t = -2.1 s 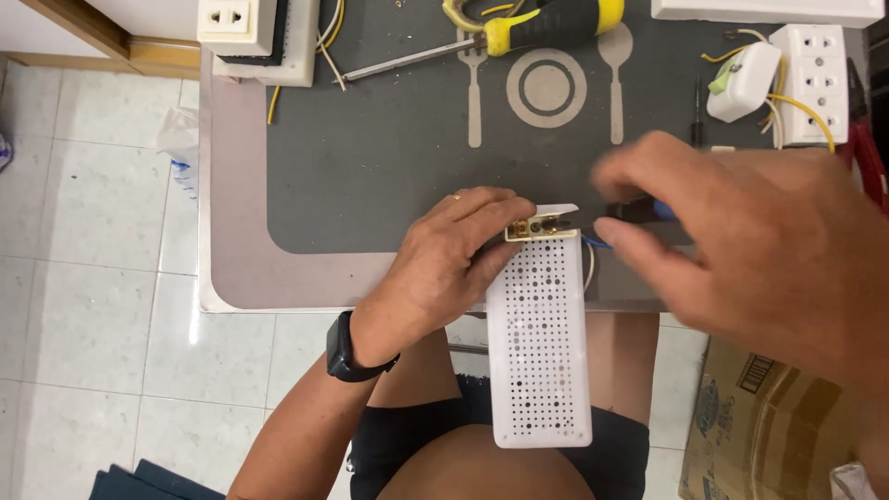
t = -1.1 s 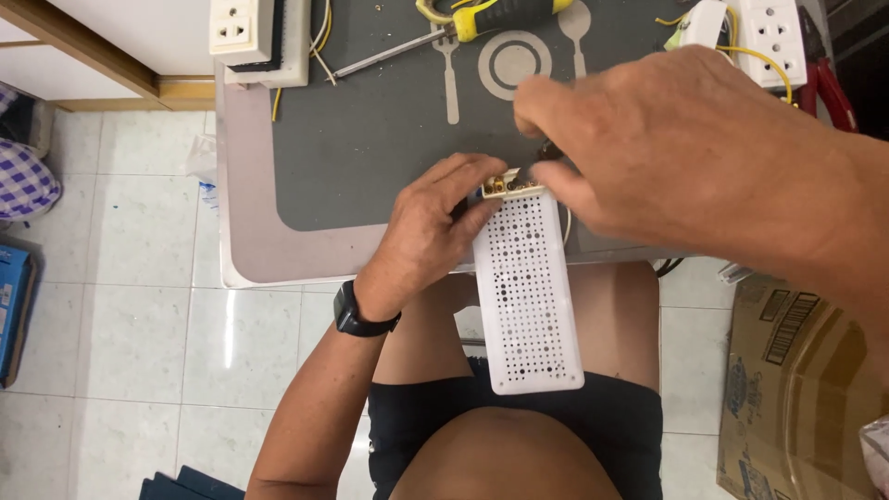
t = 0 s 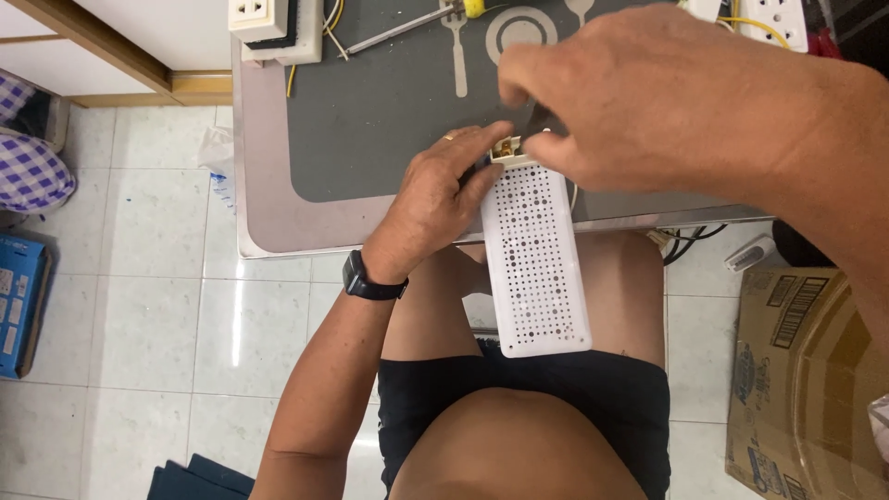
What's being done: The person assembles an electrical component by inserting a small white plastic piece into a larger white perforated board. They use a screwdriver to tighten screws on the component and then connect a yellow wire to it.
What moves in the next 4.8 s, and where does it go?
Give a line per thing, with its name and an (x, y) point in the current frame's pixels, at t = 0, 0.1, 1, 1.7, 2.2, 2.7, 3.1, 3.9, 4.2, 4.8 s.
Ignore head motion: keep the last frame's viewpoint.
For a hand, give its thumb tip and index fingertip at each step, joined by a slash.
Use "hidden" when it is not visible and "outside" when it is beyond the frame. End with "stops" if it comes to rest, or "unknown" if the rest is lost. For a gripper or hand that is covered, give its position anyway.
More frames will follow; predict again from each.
black screwdriver with blue cap: hidden hidden hidden (549, 117) (547, 109) (560, 117) (550, 116) (542, 110) (559, 98) (554, 97)
right hand: (539, 137)/(532, 107) (553, 131)/(554, 124) (523, 138)/(557, 93) (547, 132)/(564, 105) (513, 121)/(594, 97) (559, 137)/(570, 101) (564, 125)/(556, 103) (529, 137)/(548, 98) (526, 119)/(593, 95) (553, 112)/(567, 92)

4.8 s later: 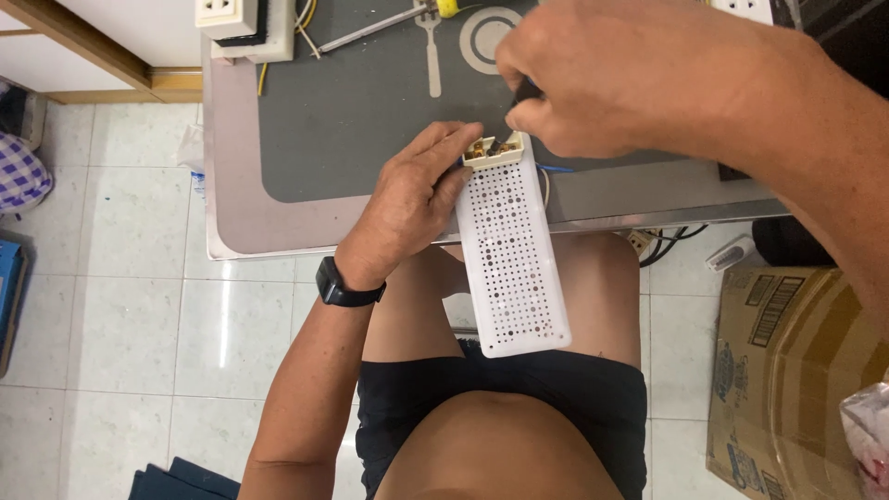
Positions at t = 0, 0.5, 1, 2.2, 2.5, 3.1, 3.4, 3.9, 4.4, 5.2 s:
white perforated board with fuse holder: (510, 247) (502, 246) (484, 187) (500, 197) stops
black screwdriver with blue cap: (525, 94) (545, 103) (575, 439) (747, 445) outside (777, 114) (735, 126) (698, 119) (674, 108) (592, 145)
white switch with green rocker and wires: outside outside outside outside outside (649, 91) (612, 42) (582, 79) (545, 81) (482, 104)
left hand: (464, 169)/(478, 126) (461, 168)/(476, 132) (426, 118)/(414, 64) outside outside (645, 129)/(768, 16) (623, 97)/outside (585, 113)/(621, 21) (584, 154)/(576, 29) (524, 168)/(498, 48)
right hand: (523, 109)/(538, 90) (523, 116)/(601, 119) (604, 423)/(568, 407) (765, 451)/(736, 440) (874, 287)/(804, 354) (706, 117)/(709, 34) (689, 126)/(648, 77) (612, 121)/(612, 87) (611, 89)/(587, 41) (490, 160)/(485, 147)

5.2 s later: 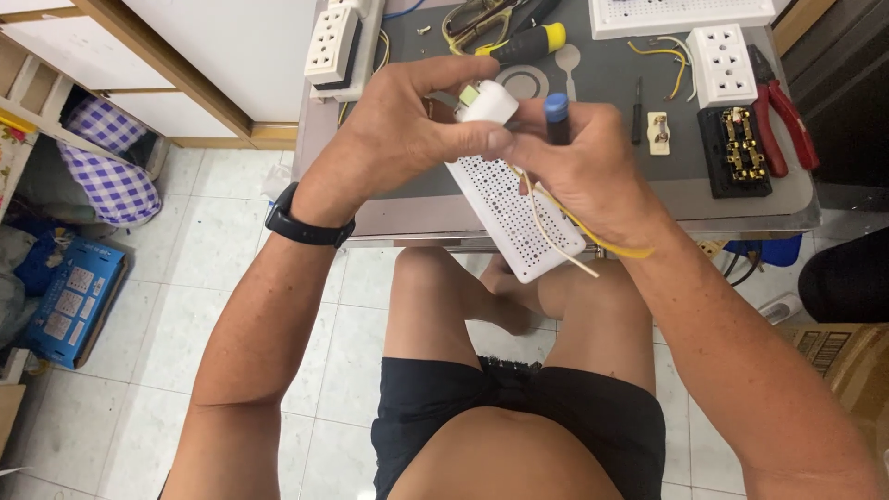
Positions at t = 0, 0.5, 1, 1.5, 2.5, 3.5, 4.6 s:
black screwdriver with blue cap: (558, 129) (541, 132) (528, 129) (541, 144) (562, 118) (531, 121) (537, 121)
white switch with green rocker and wires: (485, 106) (481, 108) (469, 89) (454, 61) (449, 76) stops
left hand: (507, 139)/(496, 69) (471, 141)/(484, 70) (447, 109)/(473, 59) (452, 84)/(440, 32) (436, 63)/(434, 107) (420, 65)/(425, 77) (419, 65)/(412, 81)
right hand: (485, 136)/(485, 133) (491, 146)/(487, 153) (476, 132)/(472, 145) (499, 169)/(507, 174) (503, 134)/(533, 158) (504, 131)/(514, 150) (508, 130)/(518, 146)

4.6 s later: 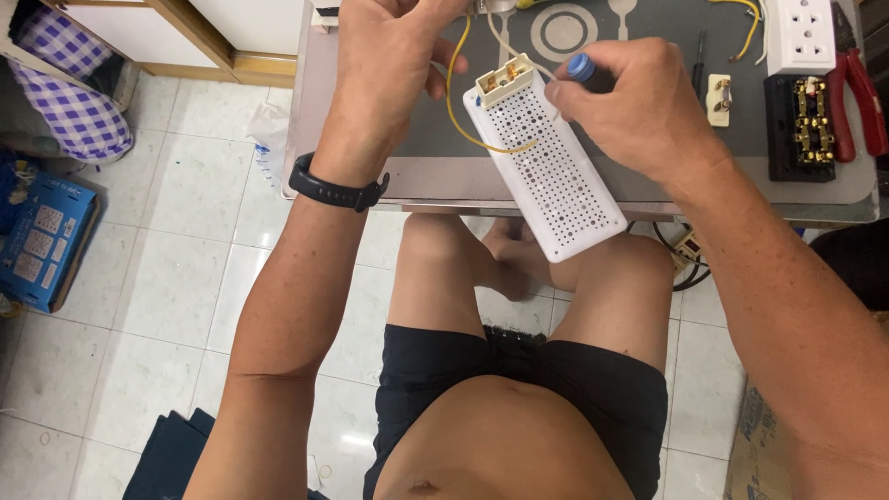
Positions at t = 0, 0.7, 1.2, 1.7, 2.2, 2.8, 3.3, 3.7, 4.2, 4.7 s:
black screwdriver with blue cap: (593, 78) (578, 75) (576, 75) (577, 77) (565, 89) (530, 195) (573, 230) (621, 194) (650, 166) (618, 184)
white switch with green rocker and wires: (493, 4) hidden hidden outside outside (434, 83) (482, 131) (524, 74) (574, 13) (599, 13)
left hand: outside/(454, 13) outside/(437, 11) outside/(439, 14) outside/(445, 13) outside/(457, 7) (434, 117)/(394, 30) (459, 153)/(447, 67) (488, 76)/(499, 30) (520, 19)/outside (542, 24)/outside
right hand: (556, 86)/(566, 106) (546, 89)/(546, 101) (543, 86)/(544, 104) (546, 83)/(553, 98) (530, 95)/(540, 105) (519, 189)/(510, 183) (531, 223)/(531, 209) (564, 187)/(562, 156) (588, 163)/(584, 142) (555, 171)/(547, 174)

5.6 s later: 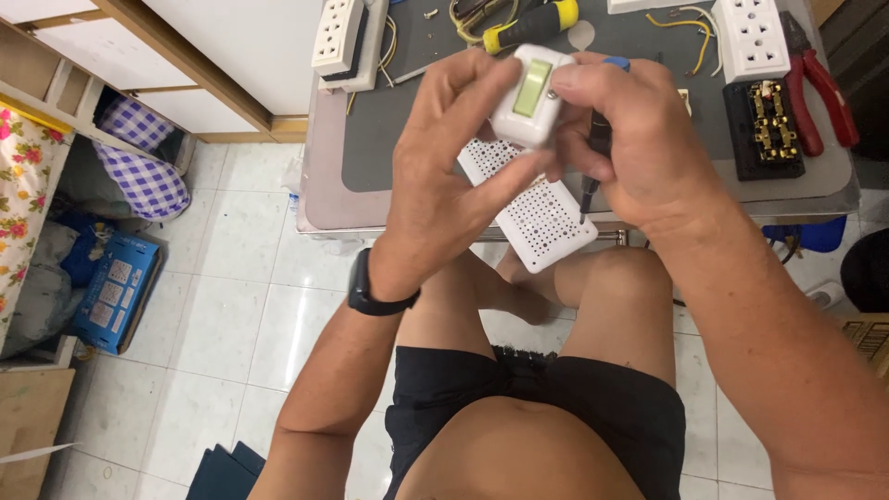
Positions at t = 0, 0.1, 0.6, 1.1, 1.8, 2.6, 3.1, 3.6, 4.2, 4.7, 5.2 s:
black screwdriver with blue cap: (600, 136) (603, 136) (572, 121) (551, 122) (530, 111) (516, 117) (517, 137) (514, 156) (541, 129) stops
white switch with green rocker and wires: (532, 94) (536, 105) (469, 91) (430, 39) (437, 71) (428, 68) (428, 65) (438, 62) (444, 59) (442, 63) (437, 60)
left hand: (549, 145)/(515, 66) (544, 158)/(527, 66) (493, 125)/(477, 41) (452, 53)/(409, 70) (452, 81)/(435, 30) (441, 79)/(437, 36) (431, 70)/(435, 35) (435, 61)/(449, 55) (443, 59)/(457, 71) (439, 64)/(453, 53) (435, 61)/(450, 58)
right hand: (558, 78)/(552, 125) (559, 84)/(550, 136) (522, 151)/(511, 135) (505, 125)/(522, 147) (496, 112)/(498, 115) (485, 112)/(501, 129) (493, 137)/(498, 127) (490, 158)/(488, 156) (521, 133)/(515, 119) (504, 127)/(506, 118) (502, 122)/(505, 127)

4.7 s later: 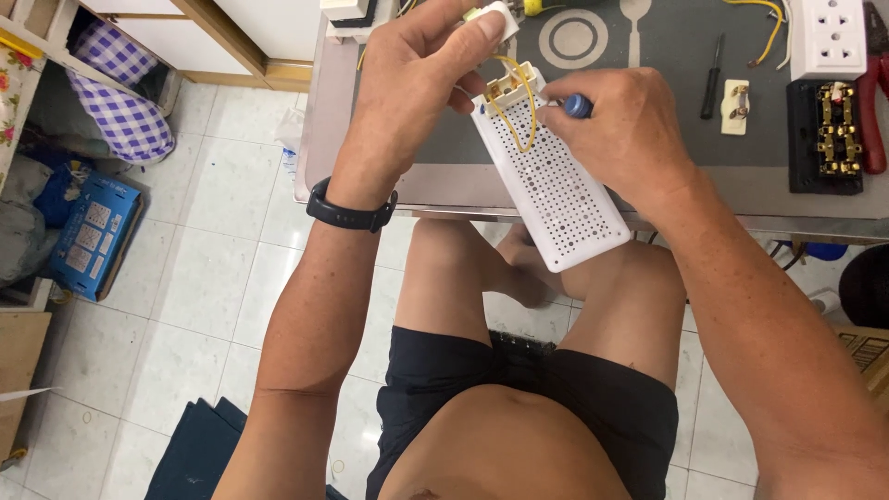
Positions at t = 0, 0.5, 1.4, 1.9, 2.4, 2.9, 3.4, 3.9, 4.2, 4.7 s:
black screwdriver with blue cap: (576, 107) (580, 110) (578, 149) (608, 128) (590, 153) (673, 67) (558, 149) (614, 97) (617, 86) (615, 85)
left hand: (491, 24)/(504, 10) (487, 19)/(501, 15) (499, 31)/(510, 19) (495, 24)/(507, 11) (498, 18)/(503, 33) (493, 21)/(452, 59) (502, 23)/(450, 60) (514, 17)/(490, 53) (511, 15)/(477, 58) (501, 21)/(454, 70)
right hand: (544, 105)/(546, 94) (544, 99)/(546, 105) (540, 153)/(558, 156) (569, 123)/(567, 116) (539, 139)/(540, 145) (628, 39)/(633, 49) (528, 131)/(531, 150) (556, 92)/(552, 116) (553, 83)/(554, 105) (552, 81)/(553, 106)

